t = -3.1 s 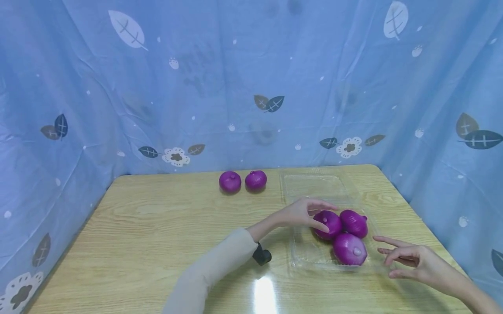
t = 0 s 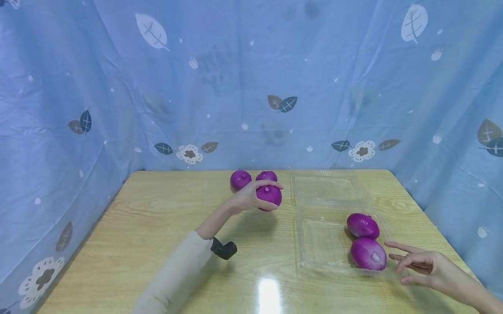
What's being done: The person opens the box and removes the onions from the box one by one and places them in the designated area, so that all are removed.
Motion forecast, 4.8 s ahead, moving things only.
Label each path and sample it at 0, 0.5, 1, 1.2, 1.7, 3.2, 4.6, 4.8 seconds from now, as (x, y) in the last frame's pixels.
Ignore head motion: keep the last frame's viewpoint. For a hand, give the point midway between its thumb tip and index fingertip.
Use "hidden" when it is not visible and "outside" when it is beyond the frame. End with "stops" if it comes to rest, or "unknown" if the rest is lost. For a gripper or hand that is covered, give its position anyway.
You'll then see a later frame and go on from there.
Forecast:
purple onion: (269, 197) (235, 186) (213, 179) (210, 180) stops
left hand: (282, 199) (246, 189) (220, 179) (217, 181) (216, 184) (217, 184) (206, 181) (202, 175)

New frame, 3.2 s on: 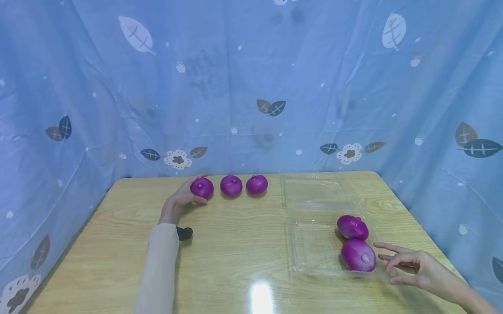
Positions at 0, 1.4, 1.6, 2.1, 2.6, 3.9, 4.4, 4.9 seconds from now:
left hand: (206, 188) (195, 186) (191, 180) (199, 180) (229, 189) (314, 225) (343, 238) (360, 254)

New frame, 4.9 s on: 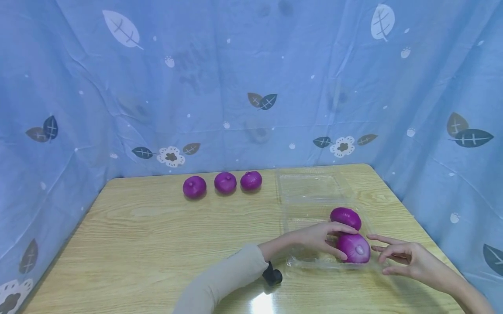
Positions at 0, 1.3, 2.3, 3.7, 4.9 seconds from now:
purple onion with pale base: (354, 249) (338, 246) (335, 240) (264, 217) (252, 214)
left hand: (354, 246) (350, 240) (347, 247) (276, 219) (261, 216)

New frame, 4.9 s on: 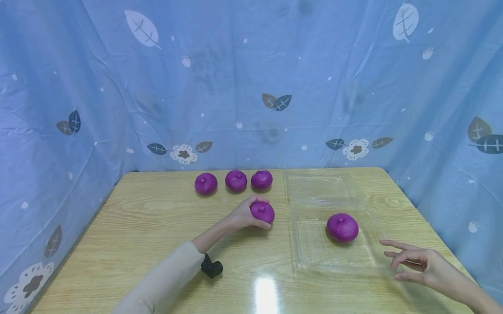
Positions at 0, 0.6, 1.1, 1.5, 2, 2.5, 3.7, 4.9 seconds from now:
left hand: (271, 215) (270, 223) (268, 219) (269, 210) (266, 207) (264, 207) (262, 209) (257, 212)

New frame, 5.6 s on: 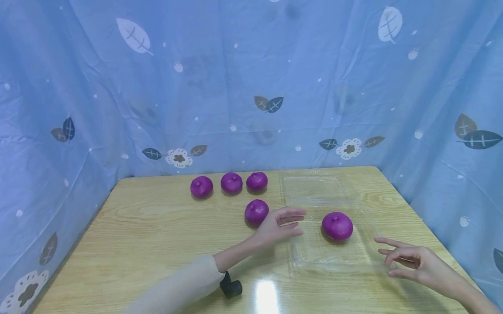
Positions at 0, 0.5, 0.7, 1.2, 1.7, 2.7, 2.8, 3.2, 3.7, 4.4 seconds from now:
purple onion: (337, 227) (337, 227) (337, 227) (349, 245) (344, 243) (306, 230) (299, 230) (272, 226) (235, 220) (214, 219)
left hand: (305, 223) (333, 215) (341, 221) (354, 246) (355, 247) (320, 233) (312, 231) (283, 226) (245, 218) (223, 218)

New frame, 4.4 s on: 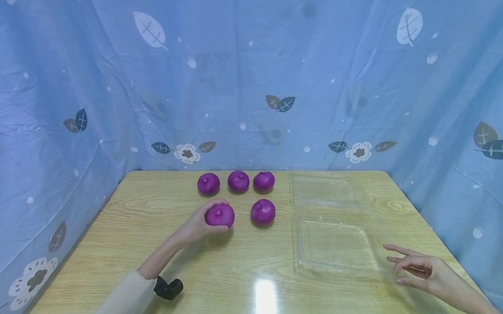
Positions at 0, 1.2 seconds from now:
purple onion: (220, 216) (231, 211)

